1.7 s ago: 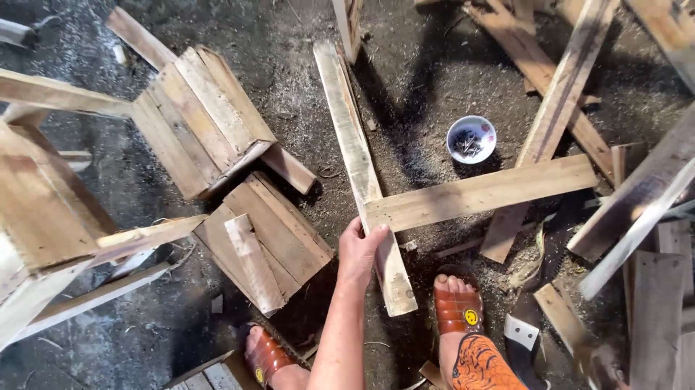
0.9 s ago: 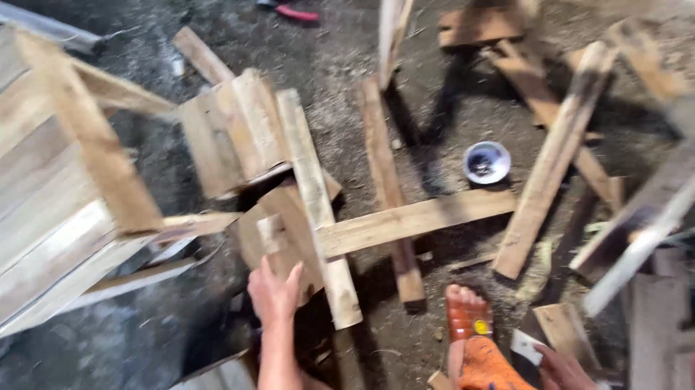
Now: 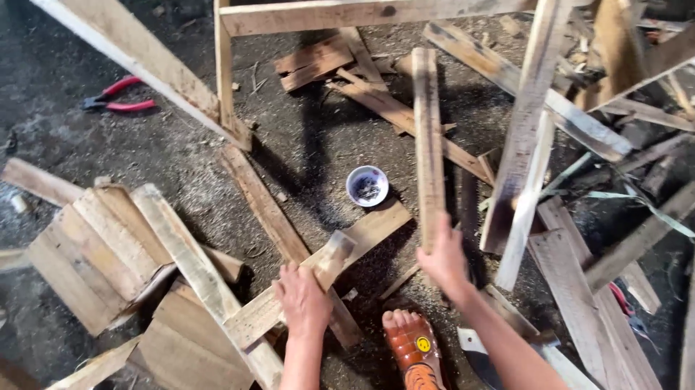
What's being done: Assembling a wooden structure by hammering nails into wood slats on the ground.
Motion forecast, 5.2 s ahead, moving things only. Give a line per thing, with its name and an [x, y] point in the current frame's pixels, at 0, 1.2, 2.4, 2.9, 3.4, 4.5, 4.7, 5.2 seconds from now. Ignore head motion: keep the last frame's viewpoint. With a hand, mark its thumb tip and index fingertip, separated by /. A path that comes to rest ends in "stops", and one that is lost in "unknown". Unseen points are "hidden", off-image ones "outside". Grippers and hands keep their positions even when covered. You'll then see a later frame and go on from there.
T-shaped frame of two nailed slats: [277, 300] [285, 292] [280, 299] [298, 322] [281, 316] [276, 316] stops
short pale wood block: [329, 261] [314, 296] [313, 298] [331, 317] [319, 313] [313, 311] stops
long dark brown plank: [285, 241] [285, 241] [285, 241] [290, 240] [347, 238] [326, 235] [325, 234] [345, 234]
long pale plank with dark streak: [430, 163] [379, 231] [474, 174] stops
left hand: [306, 300]/[314, 280] [284, 315]/[286, 299] [278, 330]/[294, 296] [306, 339]/[312, 311] [289, 332]/[300, 306] [282, 332]/[297, 306] [282, 336]/[297, 309] [282, 336]/[294, 313]
right hand: [420, 251]/[436, 209] [417, 331]/[434, 286] [459, 273]/[456, 248] [342, 325]/[348, 307] [405, 300]/[396, 296] [383, 321]/[391, 278] [388, 320]/[391, 277] [398, 304]/[382, 292]

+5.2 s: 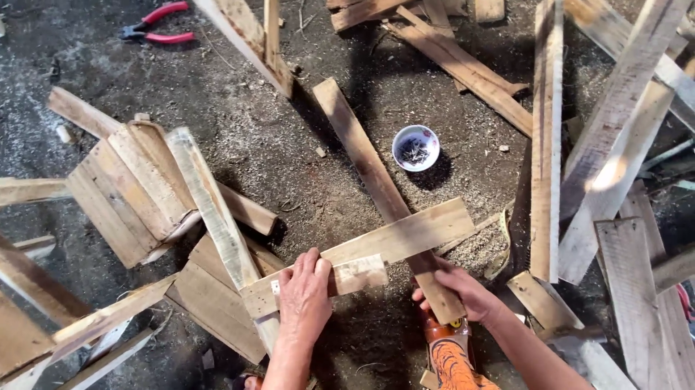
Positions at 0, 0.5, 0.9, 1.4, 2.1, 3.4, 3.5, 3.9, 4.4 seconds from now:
T-shaped frame of two nailed slats: [304, 277] [300, 280] [304, 276] [306, 279] [310, 280] [307, 282] [306, 281] [309, 281] [297, 337]
short pale wood block: [341, 277] [341, 277] [230, 290] [232, 299] [235, 303] [229, 304] [229, 303] [227, 246] [178, 264]
long dark brown plank: [388, 198] [379, 184] [386, 184] stops
left hand: [311, 293]/[324, 272] [322, 281]/[326, 270] [247, 305]/[245, 311] [252, 309]/[247, 301] [254, 316]/[248, 305] [254, 314]/[249, 306] [254, 313]/[249, 305] [247, 275]/[231, 263] [218, 279]/[170, 260]
right hand: [434, 278]/[415, 263] [432, 260]/[435, 266] [464, 244]/[467, 219] [453, 239]/[456, 212] [440, 252]/[449, 225] [439, 250]/[460, 223] [447, 251]/[459, 223] [446, 249]/[445, 226] [549, 299]/[513, 264]

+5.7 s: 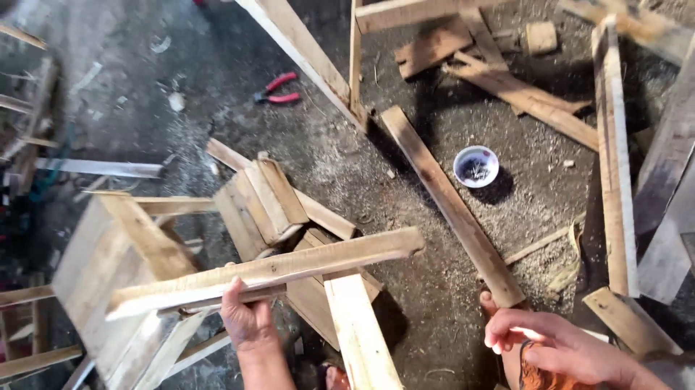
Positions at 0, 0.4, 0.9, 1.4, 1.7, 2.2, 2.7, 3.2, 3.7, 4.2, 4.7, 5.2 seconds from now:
T-shaped frame of two nailed slats: [353, 314] [348, 336] [348, 336] [359, 340] [341, 339] [361, 314] [357, 325] [360, 322] [361, 301] [371, 280] [371, 281] [373, 270]
short pale wood block: [226, 301] [210, 301] [228, 305] [242, 299] [237, 255] [236, 244] [243, 265] [247, 261] [250, 242] [275, 211] [323, 349] [347, 363]
long dark brown plank: [452, 206] [448, 206] [464, 211] [468, 218] [463, 203] [461, 204] [442, 208] [441, 200] [450, 194] [450, 172] [446, 178] [446, 178]
left hand: [238, 280]/[228, 267] [239, 276]/[226, 272] [252, 277]/[255, 288] [258, 268]/[255, 278] [276, 248]/[250, 257] [271, 235]/[241, 258] [272, 255]/[247, 274] [275, 252]/[253, 270] [283, 239]/[256, 253] [301, 217]/[268, 228] [331, 340]/[328, 353] [360, 347]/[357, 346]
right hand: [520, 352]/[492, 343] [507, 288]/[492, 270] [482, 279]/[468, 259] [515, 291]/[485, 265] [495, 250]/[480, 245] [507, 270]/[505, 247] [476, 293]/[485, 258] [473, 297]/[489, 252] [492, 266]/[485, 274] [500, 253]/[499, 253] [519, 243]/[518, 216] [509, 213]/[505, 201]

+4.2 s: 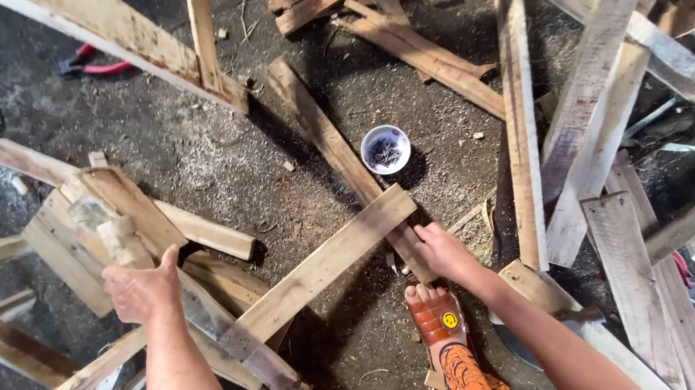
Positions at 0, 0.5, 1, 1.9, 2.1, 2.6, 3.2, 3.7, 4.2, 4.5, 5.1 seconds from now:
T-shaped frame of two nailed slats: [285, 299] [286, 297] [285, 286] [263, 291] [260, 297] [260, 297] [260, 302] [255, 320] stops
short pale wood block: [128, 249] outside outside [234, 378] outside [442, 246] [414, 231] [437, 225] [432, 239] [403, 251] [379, 254]
long dark brown plank: [352, 171] [336, 196] stops
left hand: [173, 247]/[122, 275] [247, 383]/outside [282, 385]/[280, 379] [262, 383]/[252, 384] outside [389, 267]/[374, 255] [240, 346]/[211, 341] [247, 354]/[194, 365] [363, 279]/[362, 312] [357, 284]/[367, 314] [369, 287]/[357, 295]
right hand: [417, 244]/[415, 242] [435, 238]/[430, 205] [421, 201]/[416, 186] [419, 217]/[407, 191] [444, 246]/[435, 225] [446, 279]/[442, 284] [415, 255]/[410, 253] [435, 250]/[428, 240] [439, 258]/[435, 242] [414, 270]/[407, 261] [402, 278]/[400, 271]

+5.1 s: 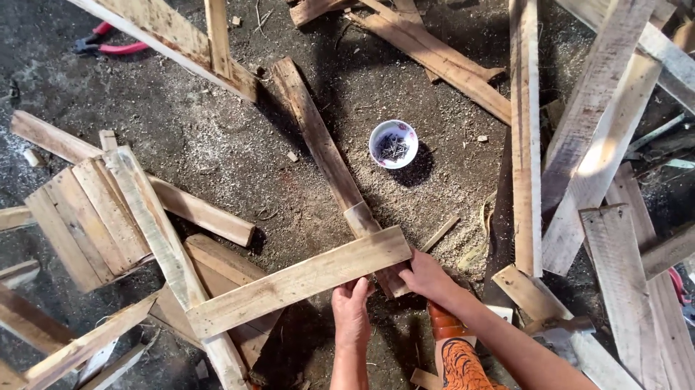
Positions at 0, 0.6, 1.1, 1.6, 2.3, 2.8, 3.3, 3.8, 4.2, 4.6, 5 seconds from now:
left hand: [364, 279]/[352, 286] [388, 300]/[383, 286] [394, 299]/[388, 294] [387, 300]/[384, 294] [391, 298]/[386, 301] [399, 295]/[384, 306] [399, 295]/[385, 304] outside [222, 361]/[208, 337] [158, 334]/[154, 329] [206, 314]/[222, 313]
right hand: [399, 273]/[397, 266] [406, 276]/[402, 264] [405, 279]/[403, 265] [402, 282]/[401, 269] [401, 283]/[402, 269] [399, 292]/[400, 267] [400, 289]/[403, 268] [397, 283]/[399, 267] [437, 269]/[428, 240] [520, 256]/[504, 229] [339, 266]/[300, 255]

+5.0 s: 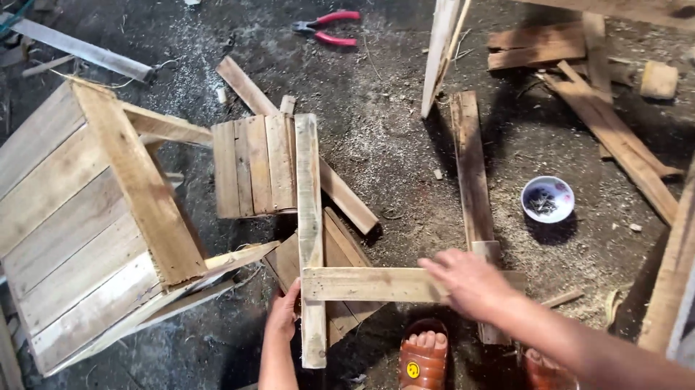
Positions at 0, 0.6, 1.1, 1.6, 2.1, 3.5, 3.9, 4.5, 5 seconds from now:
T-shaped frame of two nailed slats: [358, 284] [358, 284] [358, 284] [358, 284] [358, 284] [362, 284] [368, 272] [421, 286] [451, 283]
wooden stool with slatted top: [114, 222] [103, 212] [86, 246] stops
small pale slatted wooden box: [256, 166] [256, 166] [256, 166] [220, 92] [233, 68] stops
small brown slatted wooden box: [326, 276] [326, 276] [326, 276] [326, 276] [326, 276] [326, 276] [318, 259] [214, 310] [214, 310]
smooth pinkish wooden slat: [298, 145] [298, 145] [298, 145] [298, 145] [298, 145] [298, 145] [298, 145] [298, 145] [248, 179]
left hand: [301, 280]/[305, 286] [240, 252]/[232, 260] [262, 248]/[249, 243] [187, 152]/[196, 155] [300, 243]/[292, 236] [320, 350]/[301, 336] [326, 313]/[318, 300] [301, 271]/[308, 267] [292, 262]/[285, 247]
right hand: [453, 288]/[419, 264] [433, 290]/[413, 255] [432, 291]/[415, 257] [440, 282]/[425, 248] [420, 299]/[407, 268] [387, 301]/[366, 261] [411, 298]/[386, 248] [459, 313]/[431, 259] [472, 304]/[458, 262]

